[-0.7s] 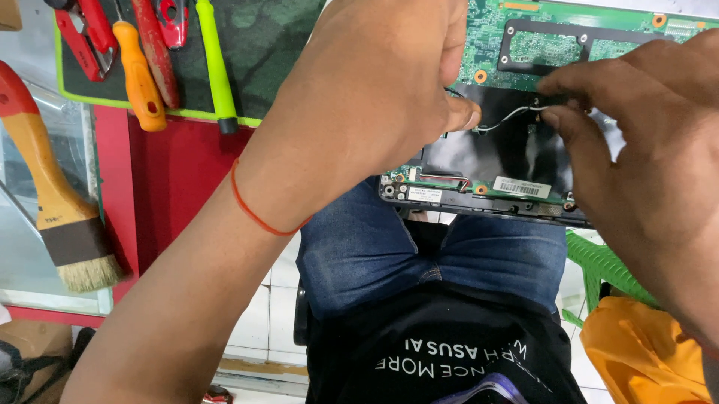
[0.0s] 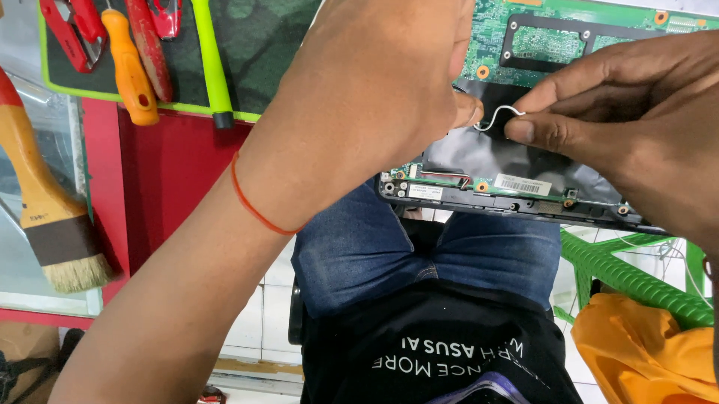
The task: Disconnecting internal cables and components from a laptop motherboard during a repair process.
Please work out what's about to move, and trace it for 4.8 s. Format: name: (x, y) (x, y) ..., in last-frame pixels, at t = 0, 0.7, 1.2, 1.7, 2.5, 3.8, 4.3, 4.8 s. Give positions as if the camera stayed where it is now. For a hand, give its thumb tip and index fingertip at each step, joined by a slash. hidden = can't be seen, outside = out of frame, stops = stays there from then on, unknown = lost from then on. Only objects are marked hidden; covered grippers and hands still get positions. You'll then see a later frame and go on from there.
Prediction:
thin white and black antenna cable: (494, 114) (490, 124) (480, 124) (473, 115) (479, 171) (487, 158) (506, 161) (524, 164)
opened laptop with exposed motherboard: (584, 45) (584, 45) (584, 45) (627, 32) (651, 62) (650, 88) stops
left hand: (472, 116)/(440, 72) (466, 111)/(436, 69) (382, 209)/(387, 216) (433, 177)/(434, 158) (464, 191)/(467, 153) (457, 194)/(486, 168) (474, 172)/(456, 201) (475, 178)/(480, 181)
right hand: (501, 118)/(522, 108) (495, 121)/(502, 120) (501, 118)/(506, 113) (494, 115)/(500, 116) (515, 173)/(504, 161) (513, 205)/(505, 182) (517, 213)/(514, 192) (550, 180)/(559, 149)

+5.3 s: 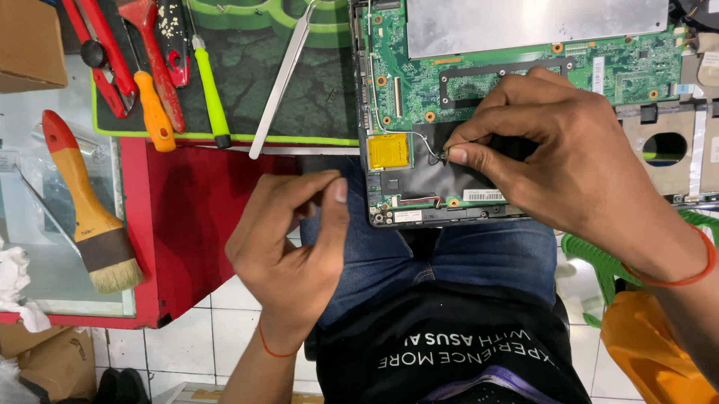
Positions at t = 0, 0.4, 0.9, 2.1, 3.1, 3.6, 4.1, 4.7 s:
thin white and black antenna cable: (430, 150) (423, 151) (416, 151) (421, 146) (437, 154) (466, 150) stops
opened laptop with exposed motherboard: (539, 79) (539, 79) (534, 71) (543, 70) (576, 79) (603, 76) (565, 88) (572, 90)
left hand: (340, 182)/(337, 181) (384, 224)/(383, 221) (424, 196)/(429, 193) (426, 190)/(426, 183) (363, 220)/(371, 210) (373, 221)/(387, 238) (325, 203)/(343, 222) (335, 213)/(309, 186)
right hand: (455, 153)/(452, 142) (450, 147)/(451, 143) (451, 148)/(448, 151) (449, 155)/(451, 143) (457, 169)/(441, 145) (458, 230)/(449, 204) (609, 246)/(653, 198) (606, 246)/(659, 191)

